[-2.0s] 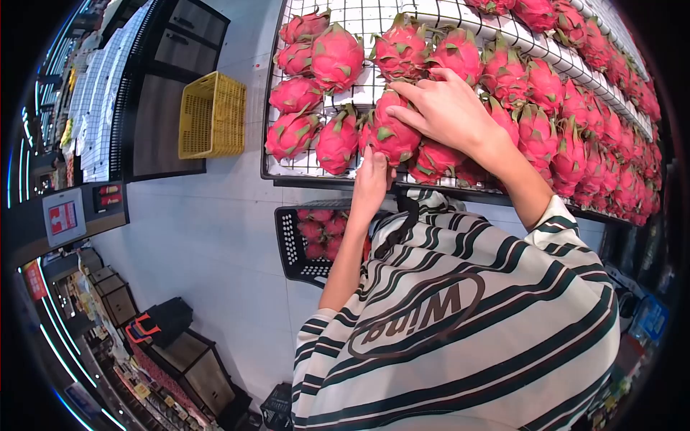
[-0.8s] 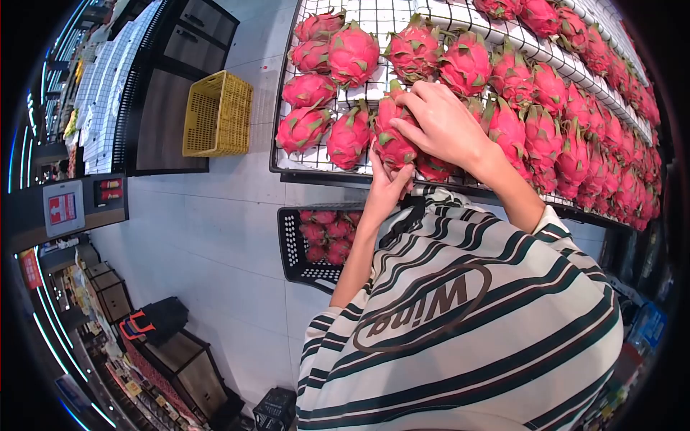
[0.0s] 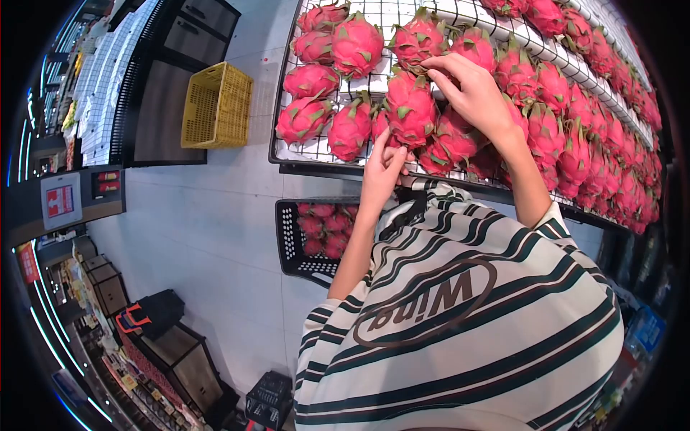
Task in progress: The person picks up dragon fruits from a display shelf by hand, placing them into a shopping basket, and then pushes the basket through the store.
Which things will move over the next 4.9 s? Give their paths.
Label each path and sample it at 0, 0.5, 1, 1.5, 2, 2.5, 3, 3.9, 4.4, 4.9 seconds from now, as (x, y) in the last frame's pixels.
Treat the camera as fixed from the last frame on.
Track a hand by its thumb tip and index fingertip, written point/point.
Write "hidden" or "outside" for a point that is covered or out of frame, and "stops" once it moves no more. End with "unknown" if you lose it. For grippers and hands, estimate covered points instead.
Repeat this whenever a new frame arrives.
black shopping basket with red handle: (318, 239) (318, 239) (318, 239) (318, 239) (318, 239) (318, 239) (321, 246) (339, 250) hidden hidden
left hand: (403, 150)/(388, 129) (403, 155)/(385, 123) (391, 183)/(385, 158) (353, 229)/(355, 224) (318, 281)/(320, 278) (348, 286)/(354, 284) (350, 286)/(356, 284) (353, 278)/(355, 276) unknown
right hand: (435, 75)/(431, 66) (431, 84)/(425, 72) (417, 86)/(413, 73) (356, 153)/(347, 140) (322, 233)/(312, 220) (311, 261)/(304, 252) (304, 244)/(305, 239) (312, 228)/(300, 218) unknown

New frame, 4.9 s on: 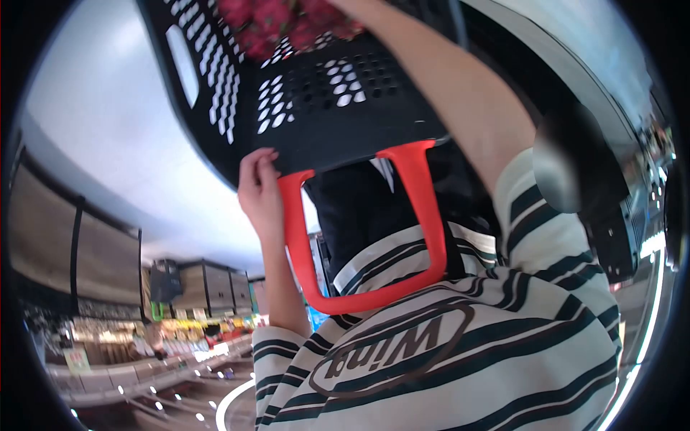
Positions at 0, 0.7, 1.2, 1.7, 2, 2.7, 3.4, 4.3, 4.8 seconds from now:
black shopping basket with red handle: hidden (328, 38) (328, 38) (328, 38) (328, 38) (328, 38) (328, 38) (326, 88) (317, 56)

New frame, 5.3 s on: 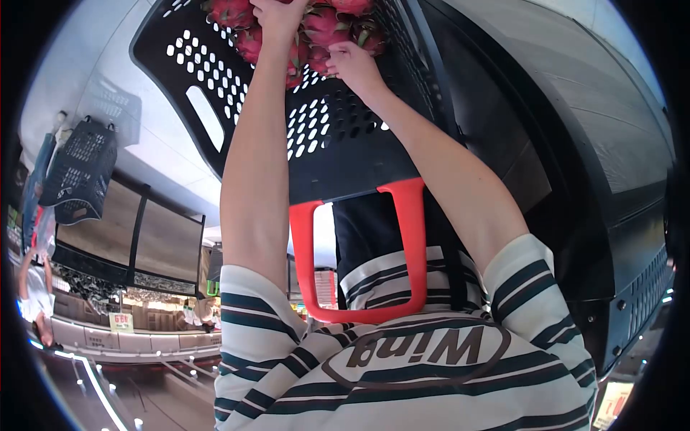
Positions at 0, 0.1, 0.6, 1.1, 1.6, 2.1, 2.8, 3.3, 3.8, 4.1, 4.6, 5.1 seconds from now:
round pink dragon fruit with green scales: hidden hidden hidden (289, 120) (319, 276) (513, 326) (591, 297) (591, 294) (587, 302) (586, 302) (583, 302) (582, 296)
left hand: outside outside outside (304, 183)/(251, 134) (328, 353)/(280, 301) (489, 385)/(517, 370) (576, 330)/(606, 317) (577, 328)/(607, 324) (567, 334)/(605, 333) (557, 324)/(597, 336) (561, 323)/(588, 335) (558, 314)/(581, 332)
right hand: (330, 50)/(328, 48) (332, 54)/(329, 54) (339, 42)/(331, 44) (314, 159)/(315, 126) (346, 333)/(337, 288) (501, 369)/(521, 334) (550, 355)/(570, 327) (536, 362)/(559, 350) (551, 340)/(565, 345) (551, 321)/(573, 326) (555, 326)/(573, 329) (559, 329)/(580, 337)

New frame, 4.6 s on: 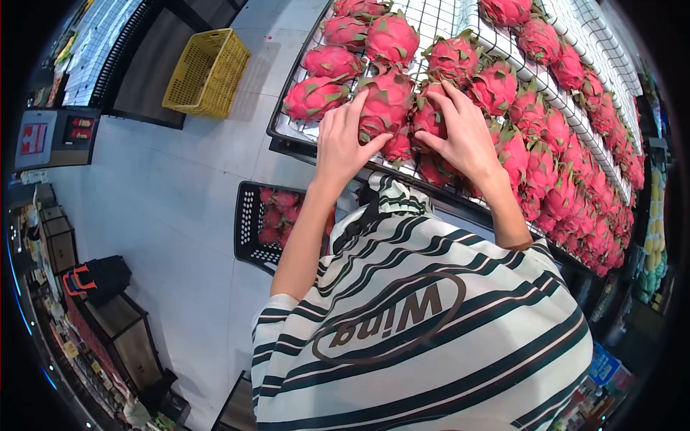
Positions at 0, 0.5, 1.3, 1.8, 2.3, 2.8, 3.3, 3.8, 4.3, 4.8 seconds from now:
black shopping basket with red handle: (275, 223) (275, 223) (275, 223) (275, 223) (275, 223) (275, 223) (275, 223) (285, 235) (282, 230) (278, 225)
left hand: (385, 137)/(365, 93) (380, 144)/(367, 106) (382, 134)/(369, 93) (382, 130)/(360, 91) (386, 139)/(368, 99) (296, 230)/(280, 220) (303, 276)/(300, 272) (311, 273)/(309, 266) (299, 272)/(299, 267) (294, 261)/(297, 259)
right hand: (424, 133)/(435, 90) (417, 126)/(429, 73) (414, 86)/(414, 71) (403, 75)/(401, 59) (404, 94)/(412, 64) (338, 119)/(328, 87) (252, 280)/(235, 276) (303, 266)/(296, 258) (302, 268)/(311, 260) (286, 255)/(304, 245)

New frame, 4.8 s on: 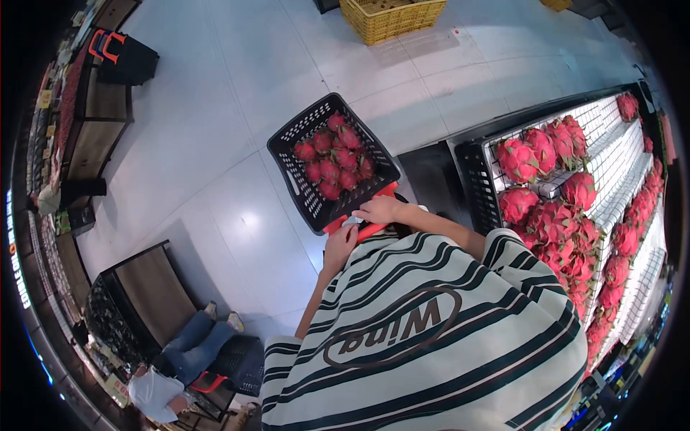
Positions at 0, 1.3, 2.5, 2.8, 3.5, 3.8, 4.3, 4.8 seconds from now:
black shopping basket with red handle: (333, 163) (318, 156) (363, 122) (379, 110) (403, 84) (420, 78) (451, 72) (488, 72)
left hand: (356, 228)/(355, 226) (288, 245)/(283, 232) (289, 156)/(291, 141) (313, 132)/(314, 118) (354, 76)/(358, 71) (379, 59)/(381, 58) (431, 44)/(432, 46) (483, 42)/(483, 40)
right hand: (354, 217)/(369, 218) (288, 224)/(308, 236) (283, 151)/(299, 165) (306, 123)/(321, 140) (345, 81)/(358, 87) (372, 65)/(385, 73) (430, 50)/(432, 58) (486, 44)/(485, 50)

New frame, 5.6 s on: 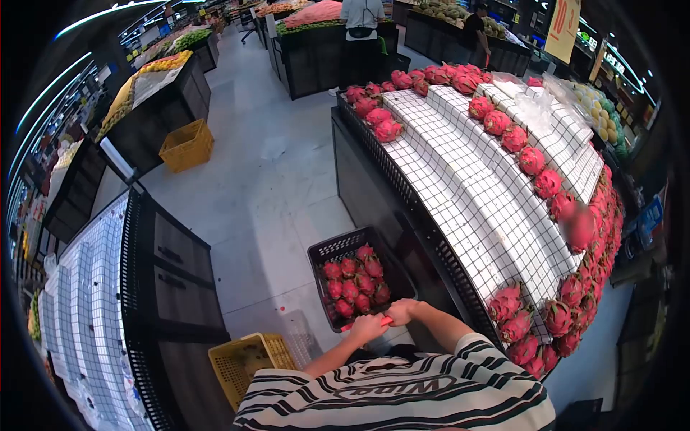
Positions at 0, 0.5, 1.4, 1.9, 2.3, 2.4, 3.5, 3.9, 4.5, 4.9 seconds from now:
black shopping basket with red handle: (359, 279) (346, 250) (313, 186) (291, 158) (287, 141) (289, 135) (294, 96) (307, 90) (330, 82) (341, 77)
left hand: (387, 326)/(380, 320) (379, 298)/(370, 295) (335, 225)/(328, 223) (306, 186)/(303, 187) (295, 166)/(292, 166) (292, 160)/(290, 160) (281, 112)/(281, 112) (285, 101)/(286, 101) (304, 88)/(305, 86) (317, 81)/(320, 81)
right hand: (390, 327)/(392, 321) (382, 298)/(383, 294) (338, 222)/(341, 219) (308, 185)/(313, 185) (298, 166)/(302, 166) (295, 159)/(299, 159) (283, 112)/(288, 114) (287, 103)/(291, 106) (305, 89)/(307, 93) (318, 83)/(321, 86)

